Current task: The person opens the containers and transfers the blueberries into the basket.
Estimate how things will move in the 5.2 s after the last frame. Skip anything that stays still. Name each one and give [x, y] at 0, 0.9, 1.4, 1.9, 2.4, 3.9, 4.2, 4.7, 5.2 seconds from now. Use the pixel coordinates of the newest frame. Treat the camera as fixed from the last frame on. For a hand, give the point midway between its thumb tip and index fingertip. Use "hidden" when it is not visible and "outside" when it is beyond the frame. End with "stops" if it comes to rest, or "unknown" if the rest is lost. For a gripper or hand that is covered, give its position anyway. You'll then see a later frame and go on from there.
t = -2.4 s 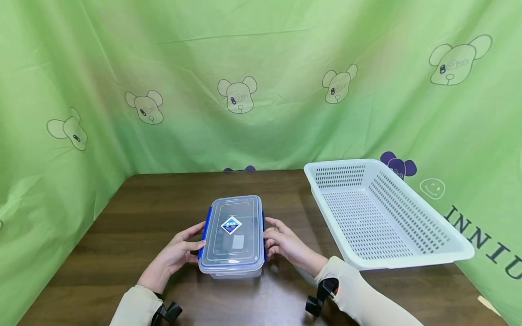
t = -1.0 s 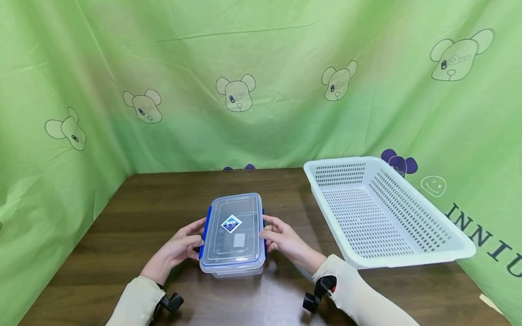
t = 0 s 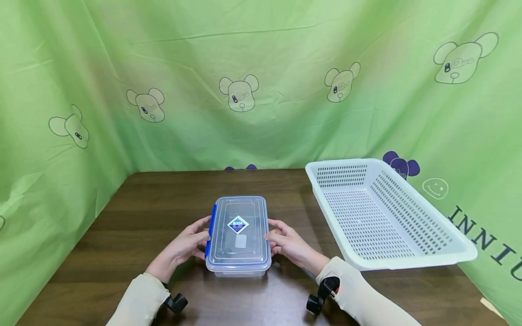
clear plastic lid with diamond label: [239, 233] [239, 232] [238, 232] [237, 232] [237, 232] [168, 236] [152, 246] [143, 271] [151, 269]
left hand: [224, 227] [225, 227] [223, 236] [222, 232] [223, 234] [144, 242] [127, 255] [119, 276] unknown
right hand: [280, 229] [279, 229] [279, 229] [280, 230] [280, 233] [216, 241] [197, 250] [187, 278] [190, 279]

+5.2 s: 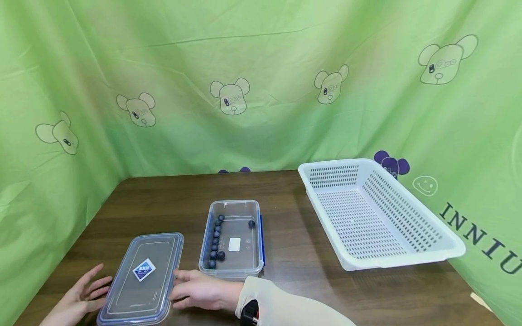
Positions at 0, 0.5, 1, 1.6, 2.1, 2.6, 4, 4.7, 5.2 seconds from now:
clear plastic container with blue latches: [233, 239] [233, 239] [233, 239] [233, 239] [232, 241] [232, 241] [238, 243] [242, 243] [243, 243]
blueberry: [251, 225] [251, 225] [251, 225] [251, 225] [251, 225] hidden [246, 226] [244, 214] [262, 193]
right hand: [184, 285] [195, 265] [233, 217] [257, 202] [254, 213] [261, 214] [259, 225] [257, 213] [275, 191]

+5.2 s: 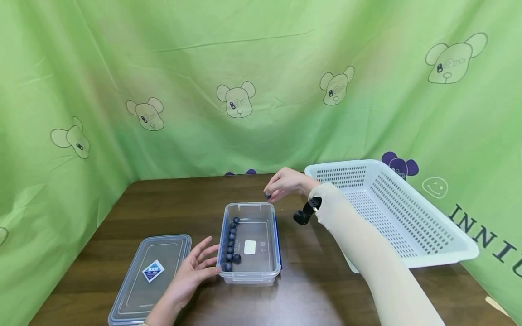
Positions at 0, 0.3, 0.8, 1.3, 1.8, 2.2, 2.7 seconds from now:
blueberry: [268, 195] [286, 183] [331, 178] [347, 207] [350, 214] stops
right hand: [280, 193] [300, 180] [344, 177] [359, 207] [364, 211] [359, 206] [339, 178]

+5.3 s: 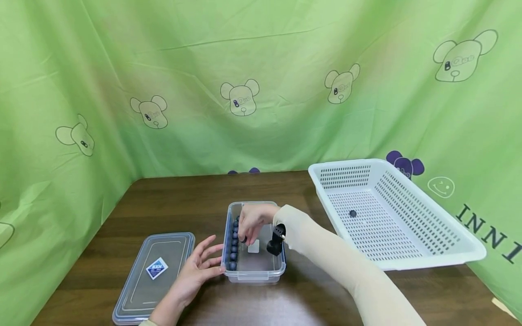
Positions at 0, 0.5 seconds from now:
blueberry: [244, 240] [260, 212]
right hand: [256, 239] [271, 213]

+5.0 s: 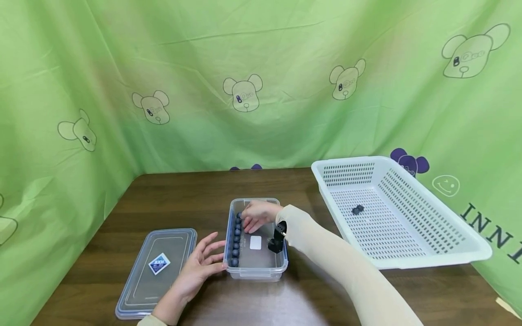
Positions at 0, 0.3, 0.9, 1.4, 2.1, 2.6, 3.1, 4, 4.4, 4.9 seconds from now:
blueberry: [241, 216] [241, 216] [242, 215] [243, 215] [247, 204] [274, 185] [316, 174] [349, 202] [347, 214] [347, 214]
right hand: [255, 219] [252, 219] [252, 222] [255, 214] [263, 204] [288, 184] [330, 172] [363, 204] [362, 207] [354, 184]

